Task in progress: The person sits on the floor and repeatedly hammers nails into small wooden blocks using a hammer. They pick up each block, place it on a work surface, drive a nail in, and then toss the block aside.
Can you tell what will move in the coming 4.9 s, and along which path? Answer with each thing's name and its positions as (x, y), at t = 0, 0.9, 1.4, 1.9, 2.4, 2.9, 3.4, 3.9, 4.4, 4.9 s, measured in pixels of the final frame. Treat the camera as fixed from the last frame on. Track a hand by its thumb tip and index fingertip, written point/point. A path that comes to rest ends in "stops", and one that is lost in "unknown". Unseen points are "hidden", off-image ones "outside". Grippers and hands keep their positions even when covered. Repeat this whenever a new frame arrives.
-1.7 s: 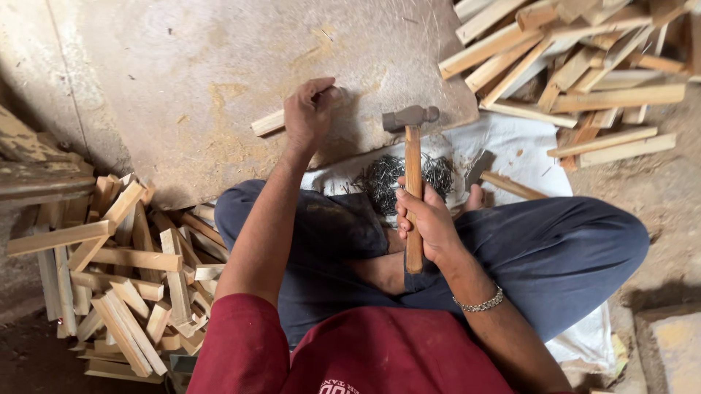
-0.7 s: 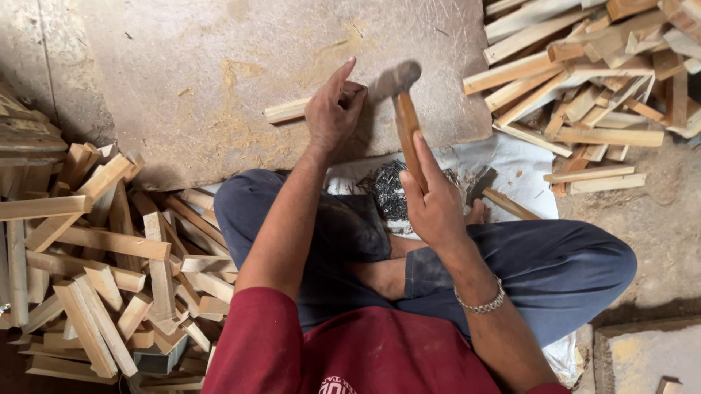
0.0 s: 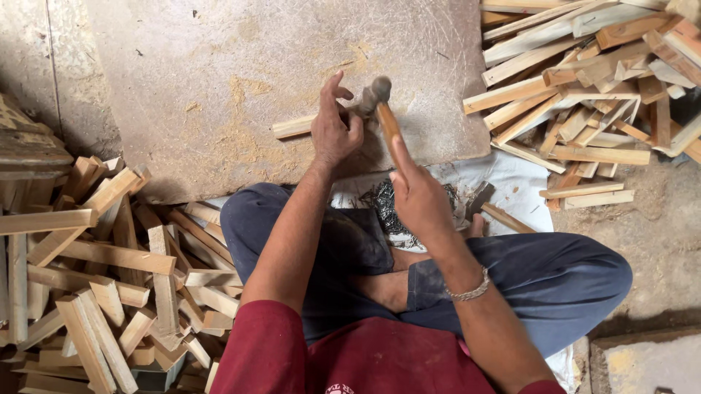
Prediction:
ball-peen hammer with wooden handle: (390, 129) (413, 197) (412, 204) (417, 200) (419, 203) (420, 201) (419, 200) (415, 152) (413, 177) (418, 190)
pale wooden block: (309, 125) (313, 135) (341, 96) (346, 99) (331, 115) (331, 115) (331, 115) (331, 115) (331, 115) (311, 118)
left hand: (351, 118)/(336, 70) (348, 119)/(353, 93) (288, 92)/(281, 103) (320, 105)/(316, 91) (385, 213)/(387, 206) (389, 208)/(387, 203) (388, 205)/(393, 201) (376, 190)/(381, 183) (358, 86)/(359, 81) (358, 87)/(362, 84)
right hand: (394, 171)/(404, 131) (403, 219)/(423, 189) (404, 218)/(420, 186) (408, 218)/(426, 189) (409, 218)/(428, 187) (410, 217)/(427, 186) (410, 217)/(429, 187) (404, 191)/(425, 155) (402, 205)/(423, 165) (410, 213)/(427, 178)

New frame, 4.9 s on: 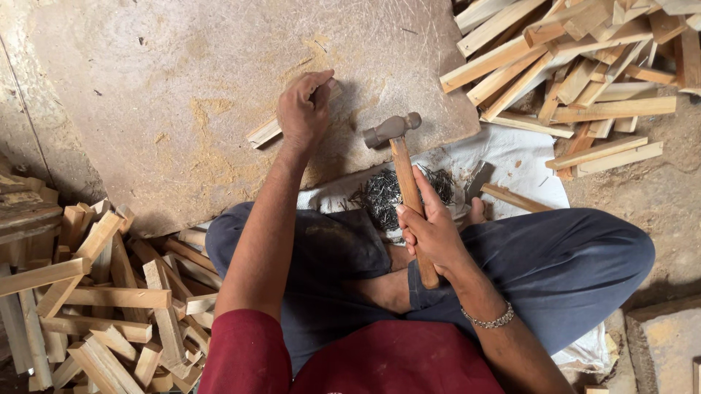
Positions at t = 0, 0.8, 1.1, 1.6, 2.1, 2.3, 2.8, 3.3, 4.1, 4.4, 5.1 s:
ball-peen hammer with wooden handle: (405, 184) (373, 105) (377, 92) (376, 105) (404, 202) (400, 202) (401, 219) (399, 195) (417, 190) (415, 194) (413, 195)
pale wooden block: (278, 127) (280, 126) (281, 126) (285, 119) (298, 110) (301, 109) (693, 78) hidden hidden hidden hidden
golden-brown wooden block: hidden hidden hidden hidden hidden hidden hidden hidden (115, 206) (149, 149) (307, 125)
left hand: (327, 80)/(331, 76) (342, 88)/(307, 46) (341, 87)/(301, 44) (316, 91)/(290, 42) (299, 80)/(274, 47) (284, 119)/(272, 80) (641, 104)/(699, 18) (343, 160)/(334, 145) (106, 209)/(103, 201) (122, 159)/(50, 134) (266, 130)/(273, 132)
right hand: (399, 211)/(415, 167) (374, 157)/(381, 107) (384, 150)/(391, 100) (382, 150)/(387, 110) (394, 224)/(410, 182) (392, 225)/(407, 185) (386, 221)/(396, 190) (400, 208)/(396, 188) (411, 207)/(423, 163) (407, 209)/(422, 167) (405, 215)/(420, 175)

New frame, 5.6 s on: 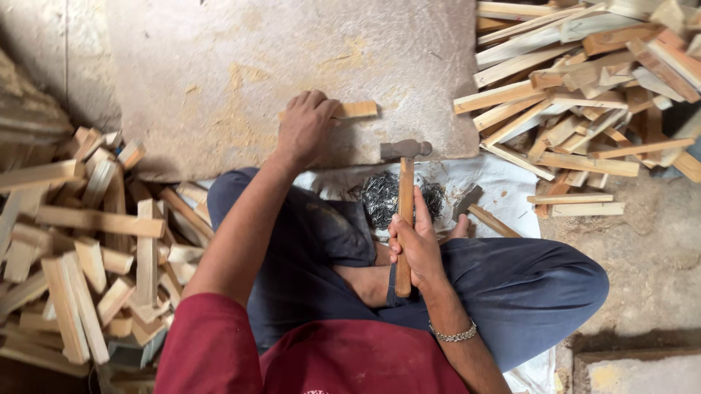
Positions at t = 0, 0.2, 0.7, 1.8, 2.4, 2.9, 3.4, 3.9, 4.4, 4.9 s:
ball-peen hammer with wooden handle: (405, 204) (403, 205) (391, 202) (406, 185) (392, 154) (401, 184) (399, 175) (371, 115) (380, 111) (387, 131)
golden-brown wooden block: (332, 111) (329, 102) (311, 107) (311, 107) (311, 107) (289, 111) (291, 110) (291, 111) (290, 107) (295, 106)
left hand: (333, 120)/(336, 103) (327, 111)/(328, 100) (351, 208)/(351, 202) (373, 202)/(376, 195) (335, 109)/(336, 107) (337, 91)/(342, 92) (349, 99)/(350, 94) (351, 101)/(334, 60) (353, 101)/(330, 59) (337, 101)/(324, 58)
right hand: (395, 218)/(416, 189) (393, 219)/(414, 189) (379, 220)/(399, 190) (394, 204)/(424, 168) (379, 179)/(402, 139) (389, 206)/(412, 173) (387, 199)/(410, 160) (371, 162)/(382, 118) (376, 156)/(389, 111) (381, 175)/(397, 137)

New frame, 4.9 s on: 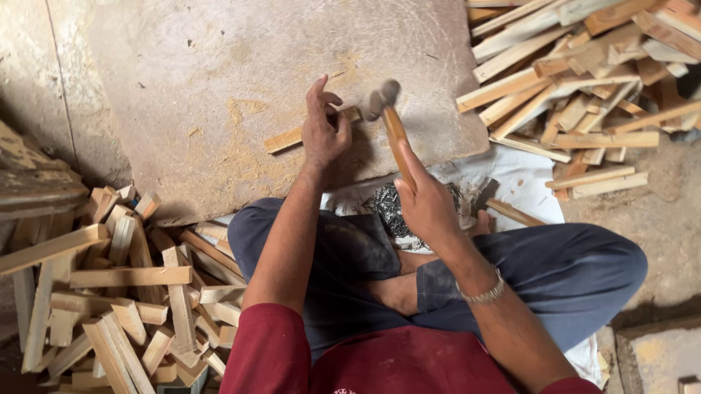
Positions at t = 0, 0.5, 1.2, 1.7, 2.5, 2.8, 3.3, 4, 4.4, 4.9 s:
ball-peen hammer with wooden handle: (396, 140) (412, 201) (415, 202) (418, 205) (421, 201) (422, 155) (413, 158) (430, 196) (431, 197) (428, 192)
golden-brown wooden block: (302, 134) (358, 127) (358, 142) (332, 135) (332, 135) (332, 135) (332, 135) (332, 135) (316, 136) (312, 137)
left hand: (340, 114)/(321, 76) (328, 122)/(339, 110) (322, 144)/(322, 130) (356, 154)/(347, 147) (396, 210)/(393, 206) (405, 210)/(407, 199) (407, 215)/(405, 207) (340, 116)/(341, 113) (336, 105)/(337, 103) (347, 105)/(349, 104)
right hand: (398, 185)/(408, 145) (401, 225)/(418, 189) (406, 224)/(421, 189) (408, 226)/(424, 190) (410, 222)/(427, 185) (414, 186)/(431, 145) (405, 186)/(423, 145) (420, 218)/(438, 180) stops

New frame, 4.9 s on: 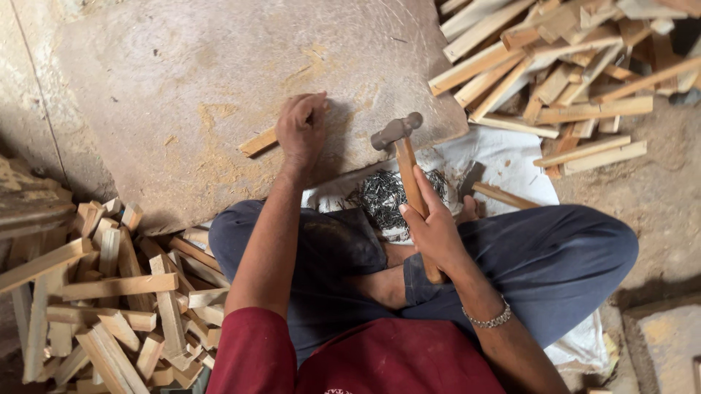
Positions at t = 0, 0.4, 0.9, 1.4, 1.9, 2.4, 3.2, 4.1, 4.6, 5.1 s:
ball-peen hammer with wooden handle: (410, 181) (352, 114) (367, 118) (402, 199) (393, 196) (391, 201) (409, 187) (407, 194) stops
golden-brown wooden block: (273, 136) (267, 135) (269, 132) (276, 134) (333, 101) (411, 91) hidden hidden (626, 85) (626, 85)
tan wooden block: (42, 265) (42, 265) (42, 265) hidden hidden hidden hidden (103, 189) (303, 84) (296, 117)
left hand: (323, 98)/(324, 97) (331, 103)/(297, 70) (315, 109)/(284, 71) (306, 104)/(288, 72) (307, 114)/(308, 78) (369, 117)/(361, 81) (270, 177)/(274, 159) (32, 208)/(12, 181) (315, 97)/(302, 81) (346, 153)/(338, 150)
right hand: (401, 210)/(416, 166) (361, 164)/(363, 116) (363, 160)/(372, 133) (390, 220)/(410, 180) (383, 219)/(399, 180) (379, 216)/(396, 177) (404, 204)/(413, 170) (396, 206)/(413, 166) (393, 210)/(407, 171) (395, 210)/(411, 172)

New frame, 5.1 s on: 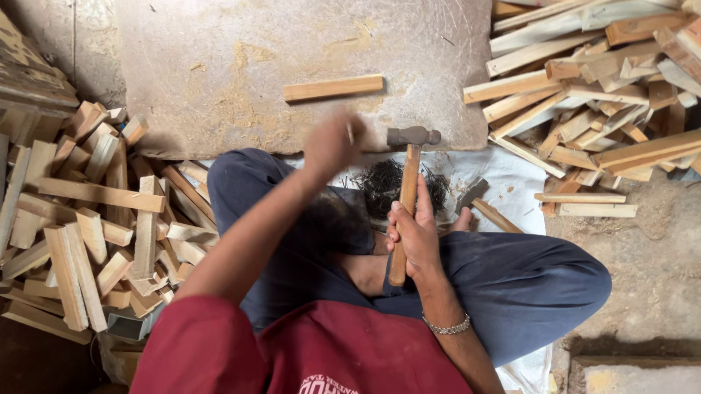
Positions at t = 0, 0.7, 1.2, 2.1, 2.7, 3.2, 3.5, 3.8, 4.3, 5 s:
ball-peen hammer with wooden handle: (409, 192) (414, 126) (426, 169) (425, 187) (414, 147) (404, 97) (385, 109) (406, 149) (417, 184) (419, 185)
tan wooden block: (333, 88) (333, 88) (333, 88) (304, 94) (308, 94) (308, 94) (307, 93) (310, 93) (343, 65) (337, 81)
left hand: (363, 140)/(355, 135) (398, 196)/(398, 192) (394, 180)/(394, 172) (354, 78)/(361, 76) (368, 89)/(365, 71) (372, 85)/(347, 39) (354, 82)/(339, 37) (364, 87)/(355, 43) (319, 26)/(312, 16) (346, 86)/(339, 73)
right hand: (396, 205)/(420, 175) (396, 152)/(421, 111) (409, 186)/(437, 150) (410, 203)/(435, 171) (401, 182)/(425, 143) (393, 136)/(412, 93) (383, 151)/(398, 115) (394, 183)/(416, 143) (402, 205)/(429, 170) (403, 204)/(432, 171)

